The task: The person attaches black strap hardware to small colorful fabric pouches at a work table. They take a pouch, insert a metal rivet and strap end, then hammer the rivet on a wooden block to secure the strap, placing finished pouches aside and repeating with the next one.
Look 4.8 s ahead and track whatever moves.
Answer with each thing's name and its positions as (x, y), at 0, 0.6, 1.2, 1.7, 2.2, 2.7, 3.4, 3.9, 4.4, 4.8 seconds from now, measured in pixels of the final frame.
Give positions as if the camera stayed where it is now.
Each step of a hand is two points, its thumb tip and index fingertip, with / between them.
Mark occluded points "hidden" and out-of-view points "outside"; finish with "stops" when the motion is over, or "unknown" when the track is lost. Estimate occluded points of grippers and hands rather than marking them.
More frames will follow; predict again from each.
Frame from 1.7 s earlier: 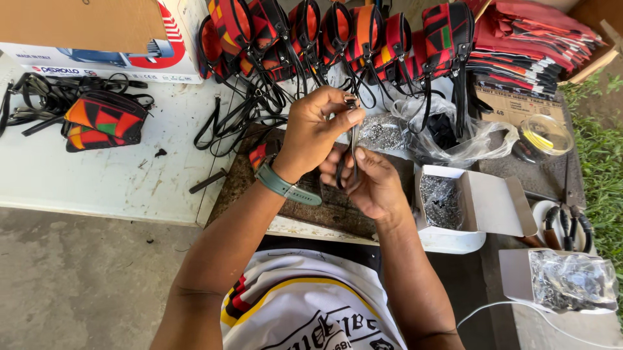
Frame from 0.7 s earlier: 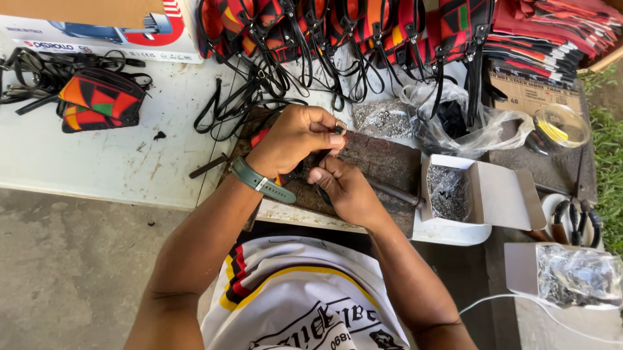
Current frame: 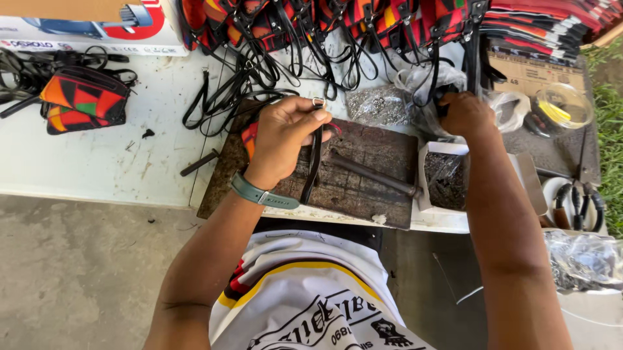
black wrist strap with metal clasp: (314, 160) (313, 165) (327, 191) (306, 186) (308, 188) (312, 197) (312, 177) (301, 206) (303, 205) (324, 226)
short black leather tab: hidden hidden (362, 141) (361, 147) (354, 160) (347, 171) (328, 167) (328, 167) (341, 181) (359, 189)
left hand: (321, 114)/(323, 112) (325, 128)/(326, 124) (356, 148)/(351, 144) (327, 147)/(333, 138) (312, 147)/(326, 138) (319, 171)/(326, 161) (328, 175)/(328, 162) (324, 176)/(327, 161) (325, 185)/(328, 171) (318, 168)/(319, 157)
right hand: (443, 113)/(441, 99) (466, 90)/(456, 93) (370, 146)/(357, 118) (369, 145)/(373, 137) (350, 167)/(353, 155) (339, 178)/(343, 172) (336, 172)/(342, 168) (335, 177)/(342, 173) (341, 185)/(348, 178) (354, 196)/(361, 188)

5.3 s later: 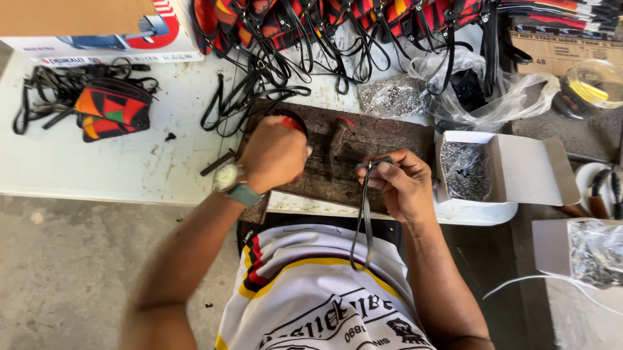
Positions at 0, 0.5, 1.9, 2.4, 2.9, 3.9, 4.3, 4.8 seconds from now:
black wrist strap with metal clasp: (364, 216) (364, 221) (324, 209) (323, 194) (327, 189) (349, 198) (347, 203) (340, 221)
short black leather tab: (382, 162) (351, 167) (306, 173) (310, 158) (317, 151) (345, 163) (331, 161) (316, 159)
red patterned fabric pouch: (290, 124) (312, 137) (313, 153) (315, 139) (320, 132) (313, 133) (316, 134) (327, 159)
left hand: (308, 148)/(291, 159) (305, 157)/(303, 162) (300, 162)/(299, 169) (308, 143)/(309, 149) (315, 139)/(315, 145) (342, 169)/(339, 163) (344, 180)/(344, 171) (303, 149)/(310, 149)
right hand: (385, 165)/(384, 163) (349, 171)/(349, 158) (471, 159)/(474, 162) (465, 172)/(468, 171) (470, 166)/(477, 162) (350, 171)/(366, 161) (353, 179)/(358, 152) (350, 184)/(359, 171)

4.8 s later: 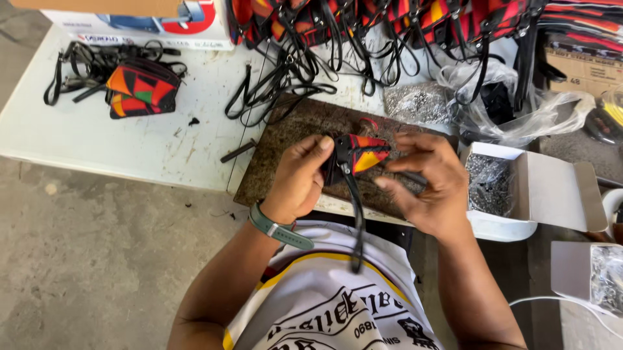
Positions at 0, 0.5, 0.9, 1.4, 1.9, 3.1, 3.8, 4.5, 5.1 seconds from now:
black wrist strap with metal clasp: (358, 219) (385, 92) (382, 140) (324, 175) (321, 202) (342, 83) (395, 96) (413, 111) (418, 131)
short black leather tab: (341, 156) (351, 159) (347, 159) hidden hidden (348, 151) (373, 167) (376, 170) (375, 173)
red patterned fabric pouch: (356, 155) (354, 161) (350, 157) (347, 160) (351, 162) (355, 172) (369, 173) (368, 164) (370, 159)
left hand: (329, 144)/(336, 145) (342, 167)/(349, 155) (343, 170)/(346, 164) (344, 162)/(345, 160) (338, 147)/(338, 154) (345, 156)/(342, 164) (367, 172)/(365, 174) (369, 177)/(367, 175) (372, 182)/(370, 176)
right hand: (375, 183)/(386, 171) (352, 183)/(364, 148) (352, 175)/(358, 164) (350, 176)/(356, 157) (409, 164)/(422, 142) (493, 182)/(496, 178) (373, 180)/(378, 172) (376, 183)/(392, 173) (379, 183)/(398, 166)

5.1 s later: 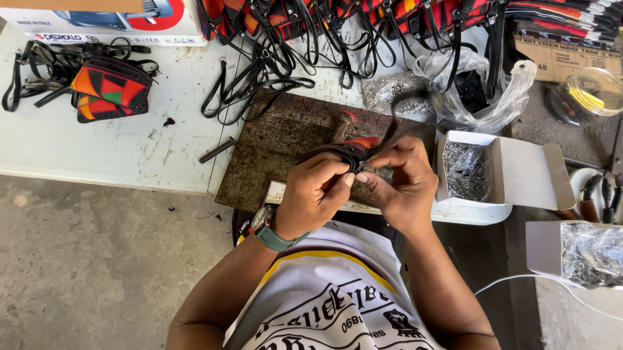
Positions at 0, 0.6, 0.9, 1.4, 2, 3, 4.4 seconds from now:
black wrist strap with metal clasp: (394, 122) (342, 200) (342, 110) (344, 99) (351, 177) (310, 186) hidden
short black leather tab: (354, 166) (336, 152) (342, 160) (337, 166) (314, 204) (261, 205) hidden
red patterned fabric pouch: (349, 153) (335, 183) (342, 184) (337, 195) (299, 232) (247, 226) (262, 214)
metal claw hammer: (346, 126) (346, 126) (346, 126) (346, 126) (346, 126) (346, 126) (277, 173)
steel rivet setting punch: (217, 151) (217, 151) (217, 151) (217, 151) hidden (232, 193) hidden
left hand: (351, 175)/(349, 169) (327, 162)/(334, 162) (329, 169)/(336, 168) (333, 174)/(334, 176) (250, 155)/(240, 155) (245, 196)/(244, 188) (259, 199)/(255, 195)
right hand: (358, 175)/(376, 158) (345, 164)/(351, 131) (349, 132)/(338, 133) (353, 168)/(347, 149) (319, 248)/(324, 220) (266, 236)/(260, 221) (308, 169)/(305, 155)

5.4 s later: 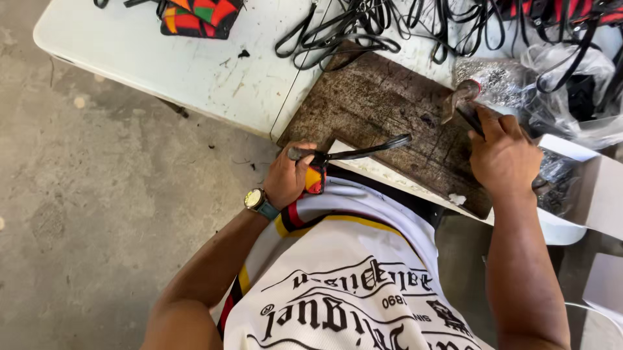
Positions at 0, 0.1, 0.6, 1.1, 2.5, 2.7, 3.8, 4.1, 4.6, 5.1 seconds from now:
black wrist strap with metal clasp: (372, 150) (370, 151) (308, 123) (294, 110) (255, 155) (257, 157) (259, 150) (258, 154) (261, 158) (261, 160)
metal claw hammer: (471, 115) (467, 123) (472, 140) (472, 140) (472, 140) (472, 140) (601, 105) (415, 120) (425, 126) (486, 163)
steel rivet setting punch: (302, 155) (300, 156) (317, 161) (311, 153) (308, 149) (312, 149) (315, 145) (316, 150) (307, 151) (304, 150)
left hand: (308, 157)/(310, 148) (308, 157)/(309, 148) (325, 176)/(322, 167) (318, 162)/(321, 154) (315, 160)/(314, 149) (315, 161)/(314, 150) (315, 155)/(314, 144) (316, 159)/(310, 153) (312, 160)/(312, 151) (311, 160)/(311, 149)
right hand: (470, 133)/(480, 107) (459, 138)/(473, 122) (315, 203)/(332, 143) (313, 198)/(331, 175) (359, 174)/(360, 154) (443, 136)/(466, 119) (556, 100)/(603, 60) (417, 140)/(427, 125) (433, 143)/(434, 117) outside/(510, 344)

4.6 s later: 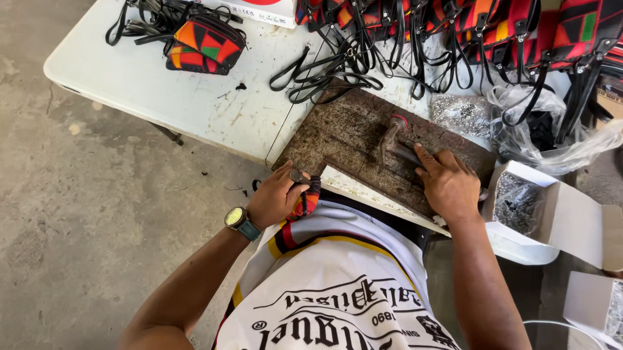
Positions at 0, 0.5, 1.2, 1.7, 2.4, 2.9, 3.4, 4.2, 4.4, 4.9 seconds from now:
black wrist strap with metal clasp: (256, 185) (256, 186) (262, 185) (353, 134) (335, 187) (350, 195) (350, 196) (373, 183) (371, 171) (372, 168)
short black leather tab: hidden hidden hidden (387, 150) (383, 146) (381, 154) (376, 147) (389, 138) (382, 125) (382, 116)
red patterned fabric pouch: (306, 199) (307, 198) (293, 206) (358, 159) (381, 143) (382, 147) (371, 177) (368, 164) (357, 140) (360, 136)
metal claw hammer: (409, 156) (464, 188) stops
steel rivet setting punch: (301, 178) (297, 177) (279, 113) (288, 114) (305, 116) stops
left hand: (305, 187)/(305, 178) (304, 187)/(304, 177) (282, 128)/(272, 124) (322, 118)/(326, 116) (366, 158)/(367, 150) (370, 166)/(368, 159) (365, 156)/(379, 155) (361, 166)/(359, 159) (357, 157)/(355, 151) (360, 154)/(359, 146)
right hand: (417, 171)/(417, 147) outside/(487, 341) (313, 233)/(309, 220) (377, 193)/(379, 176) (384, 176)/(407, 147) (392, 174)/(411, 156) (397, 168)/(399, 152) (415, 159)/(409, 149) (416, 167)/(414, 152) (387, 170)/(384, 169)

